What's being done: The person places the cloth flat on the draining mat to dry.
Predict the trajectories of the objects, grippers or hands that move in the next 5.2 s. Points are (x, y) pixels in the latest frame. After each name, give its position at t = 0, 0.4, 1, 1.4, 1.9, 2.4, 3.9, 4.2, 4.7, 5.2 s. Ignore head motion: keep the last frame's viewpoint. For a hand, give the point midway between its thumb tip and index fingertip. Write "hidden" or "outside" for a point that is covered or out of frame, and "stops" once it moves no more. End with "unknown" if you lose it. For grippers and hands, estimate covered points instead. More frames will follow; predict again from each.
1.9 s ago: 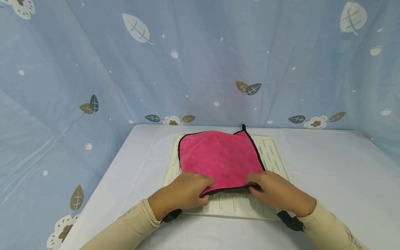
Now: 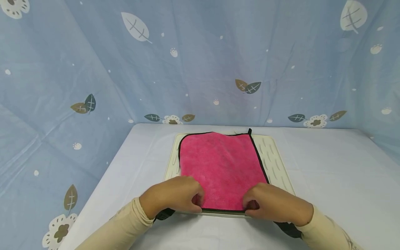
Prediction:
left hand: (197, 213) (195, 178) (185, 142) (185, 143) (184, 142) (187, 136) (187, 132) (190, 136) (192, 142) (196, 186)
right hand: (246, 217) (244, 214) (253, 179) (255, 158) (251, 152) (249, 146) (253, 138) (253, 141) (247, 149) (243, 184)

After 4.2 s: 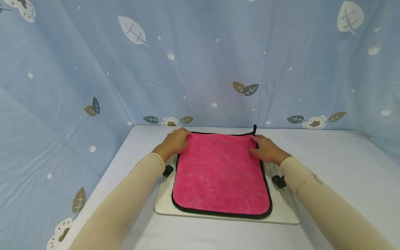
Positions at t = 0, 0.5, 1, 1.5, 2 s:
left hand: (188, 137) (190, 144) (193, 188) (186, 214) (187, 211)
right hand: (251, 143) (244, 151) (239, 186) (243, 217) (244, 214)

